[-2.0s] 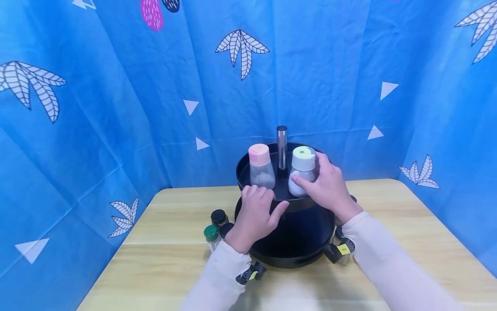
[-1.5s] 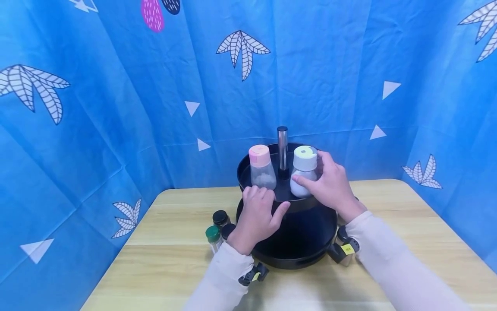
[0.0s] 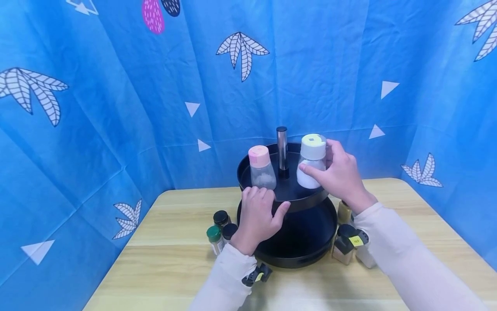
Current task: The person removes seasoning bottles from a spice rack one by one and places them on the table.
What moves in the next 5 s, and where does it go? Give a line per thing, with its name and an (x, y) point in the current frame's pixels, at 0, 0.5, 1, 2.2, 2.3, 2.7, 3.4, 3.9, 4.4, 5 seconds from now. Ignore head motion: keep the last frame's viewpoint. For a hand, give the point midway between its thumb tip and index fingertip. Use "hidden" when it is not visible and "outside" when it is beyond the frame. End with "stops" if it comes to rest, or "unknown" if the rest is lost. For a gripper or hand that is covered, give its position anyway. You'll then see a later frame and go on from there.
white seasoning bottle with pale green cap: (311, 162) (317, 157) (328, 153) (356, 157) (358, 158) (364, 162) (373, 169) (376, 177) (381, 185) (384, 196)
right hand: (309, 152) (315, 148) (327, 144) (358, 149) (360, 149) (366, 153) (375, 160) (379, 169) (383, 177) (386, 188)

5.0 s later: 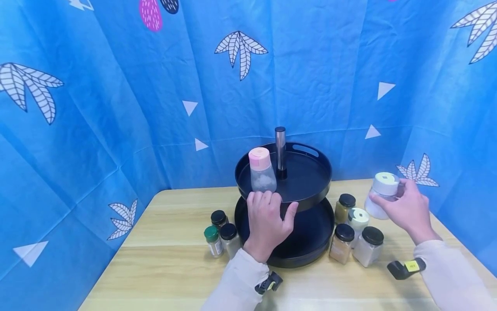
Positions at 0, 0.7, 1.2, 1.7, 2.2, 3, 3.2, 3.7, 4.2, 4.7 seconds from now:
white seasoning bottle with pale green cap: (381, 195) (381, 206) (379, 214) (378, 219) (379, 221) (379, 222) (384, 223) stops
right hand: (383, 188) (382, 201) (381, 208) (380, 213) (380, 216) (382, 214) (388, 208) (380, 181) (329, 172) (314, 189)

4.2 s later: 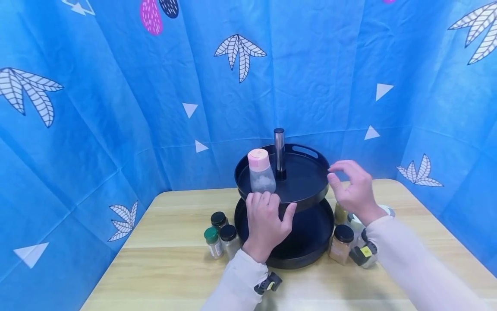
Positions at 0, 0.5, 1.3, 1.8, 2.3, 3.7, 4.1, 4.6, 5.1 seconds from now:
left hand: (284, 207) (285, 207) (260, 191) (244, 154) (251, 150) (255, 154) (253, 153) stops
right hand: (328, 172) (313, 190) (299, 196) (291, 199) (287, 199) (288, 200) (286, 202) stops

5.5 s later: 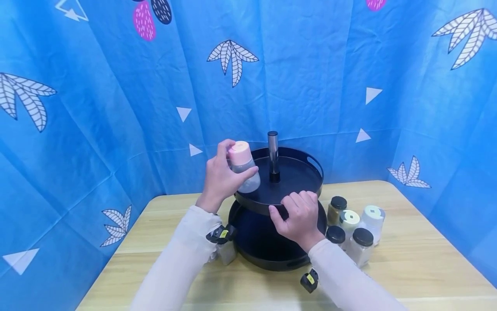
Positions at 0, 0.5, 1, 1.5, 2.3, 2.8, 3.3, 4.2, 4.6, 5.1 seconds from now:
clear seasoning bottle with pink cap: (244, 167) (238, 167) (234, 169) (228, 170) (222, 173) (218, 176) (214, 182) (212, 196) (210, 203) (206, 211)
left hand: (242, 155) (235, 155) (232, 157) (226, 158) (219, 162) (214, 165) (211, 172) (208, 186) (205, 193) (202, 201)

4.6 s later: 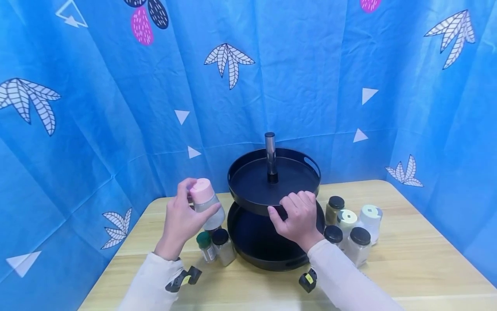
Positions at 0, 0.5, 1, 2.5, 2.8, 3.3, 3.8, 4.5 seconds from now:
clear seasoning bottle with pink cap: (207, 204) (204, 212) (203, 218) (201, 234) (203, 241) (204, 249) (207, 256) (210, 262)
left hand: (203, 194) (200, 202) (199, 208) (198, 224) (200, 231) (203, 240) (205, 250) (208, 256)

